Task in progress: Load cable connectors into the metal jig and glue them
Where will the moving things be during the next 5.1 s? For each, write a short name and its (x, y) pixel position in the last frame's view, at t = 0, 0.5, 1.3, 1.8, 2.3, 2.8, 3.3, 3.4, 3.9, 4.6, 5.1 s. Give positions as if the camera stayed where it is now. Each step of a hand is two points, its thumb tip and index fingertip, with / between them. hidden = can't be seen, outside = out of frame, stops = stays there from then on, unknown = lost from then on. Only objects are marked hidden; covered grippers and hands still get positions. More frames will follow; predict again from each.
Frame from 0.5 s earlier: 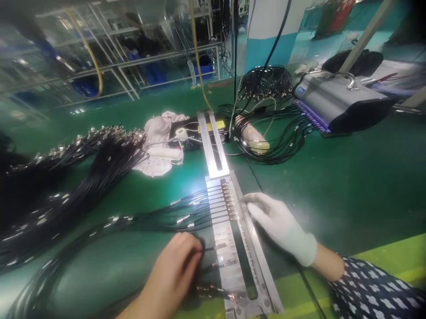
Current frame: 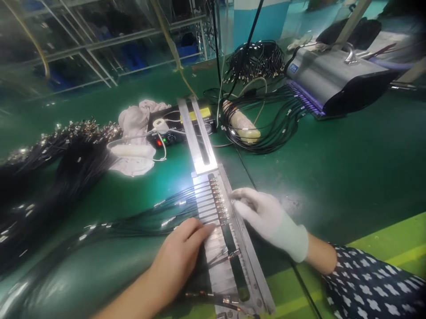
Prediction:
looped bunch of black cables with connectors: (113, 288) (113, 287) outside (106, 299) (109, 310) (109, 316) (110, 303) (112, 301) (102, 318) outside (109, 317)
left hand: (198, 235)/(213, 229) (199, 235)/(216, 229) (198, 273)/(199, 284) (184, 250)/(207, 239) (183, 250)/(206, 234) (200, 264)/(215, 259) (200, 250)/(216, 242) (202, 250)/(218, 241) (197, 263)/(215, 247) (189, 298)/(192, 306) (204, 259)/(210, 261)
right hand: (237, 202)/(229, 201) (236, 203)/(229, 202) (242, 214)/(235, 210) (239, 211)/(233, 212) (237, 210)/(233, 212) (241, 215)/(234, 214) (239, 214)/(233, 214) (239, 214)/(233, 214) (240, 214)/(234, 213) (244, 223)/(236, 219) (242, 221)/(236, 219)

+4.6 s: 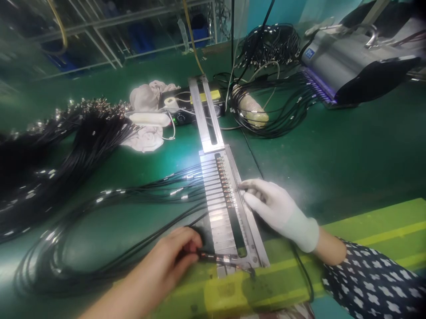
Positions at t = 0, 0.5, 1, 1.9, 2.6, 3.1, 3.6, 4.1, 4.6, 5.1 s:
looped bunch of black cables with connectors: (120, 264) (128, 255) (139, 245) (139, 249) (123, 265) (133, 252) (138, 248) (132, 254) (130, 259) (128, 265)
left hand: (193, 250)/(196, 256) (209, 219)/(214, 221) (215, 216)/(223, 214) (205, 227)/(223, 214) (197, 243)/(202, 250) (197, 231)/(214, 223) (198, 230)/(216, 221) (197, 236)/(216, 222) (203, 238)/(225, 222) (209, 240)/(218, 235)
right hand: (246, 193)/(239, 192) (244, 192)/(238, 192) (243, 192)/(238, 192) (244, 191)/(237, 189) (248, 199)/(240, 195) (247, 197)/(240, 197) (246, 197)/(241, 200) (246, 197)/(240, 198) stops

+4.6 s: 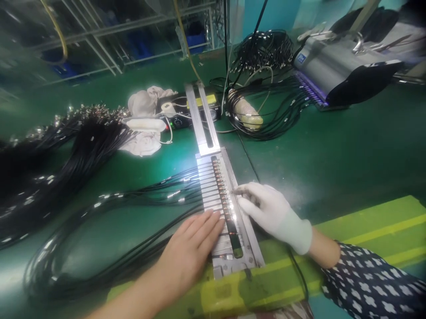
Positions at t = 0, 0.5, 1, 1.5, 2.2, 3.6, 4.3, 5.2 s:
looped bunch of black cables with connectors: (126, 261) (125, 268) (126, 263) (130, 259) (119, 273) (131, 260) (130, 262) (127, 274)
left hand: (199, 240)/(221, 223) (205, 241)/(214, 236) (205, 238)/(211, 241) (205, 236)/(215, 231) (186, 266)/(193, 271) (194, 247)/(217, 239) (193, 249)/(216, 236) (205, 255)/(213, 258)
right hand: (240, 198)/(234, 197) (244, 201)/(237, 197) (243, 200)/(236, 198) (242, 200)/(235, 198) (244, 204)/(237, 201) (244, 202)/(236, 201) (243, 202)/(236, 200) (247, 212)/(240, 209)

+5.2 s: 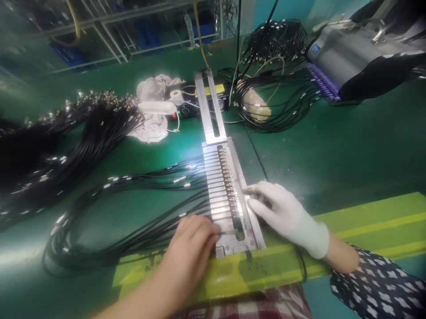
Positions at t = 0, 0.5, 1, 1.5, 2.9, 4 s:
looped bunch of black cables with connectors: (136, 244) (142, 238) (142, 238) (128, 246) (105, 258) (143, 243)
left hand: (208, 235)/(215, 237) (216, 227)/(230, 226) (214, 233)/(231, 224) (206, 195)/(215, 192) (167, 239)/(178, 234) (214, 246)/(230, 232)

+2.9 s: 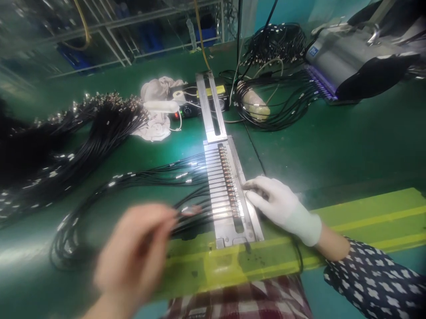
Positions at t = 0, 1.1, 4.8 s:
looped bunch of black cables with connectors: (113, 244) (137, 246) (148, 194)
tape-wrapped bottle with orange top: (254, 102) (254, 102) (289, 170)
left hand: (171, 227)/(181, 222) (214, 236)/(230, 225) (242, 180)/(251, 184)
right hand: (249, 193)/(243, 192) (248, 191)/(244, 193) outside/(354, 112)

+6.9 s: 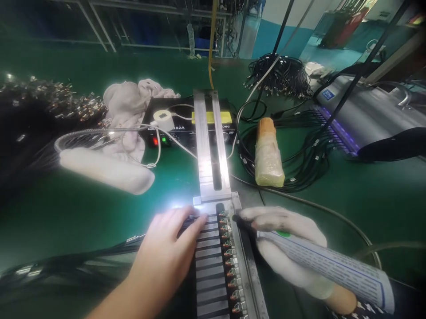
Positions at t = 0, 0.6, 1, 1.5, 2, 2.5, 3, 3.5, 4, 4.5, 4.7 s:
glue dispenser syringe with hose: (316, 261) (315, 259) (318, 260) (316, 259) (315, 255) (314, 254) (317, 258) (327, 265) (322, 267) (326, 272) (327, 272)
right hand: (253, 243)/(254, 231) (252, 244)/(253, 233) (254, 242)/(254, 232) (254, 241)/(255, 233) (255, 238)/(255, 228) (255, 239)/(255, 229) (256, 243)/(255, 232) (264, 246)/(261, 236) (258, 253)/(257, 240) (261, 255)/(258, 244) (262, 254)/(258, 244)

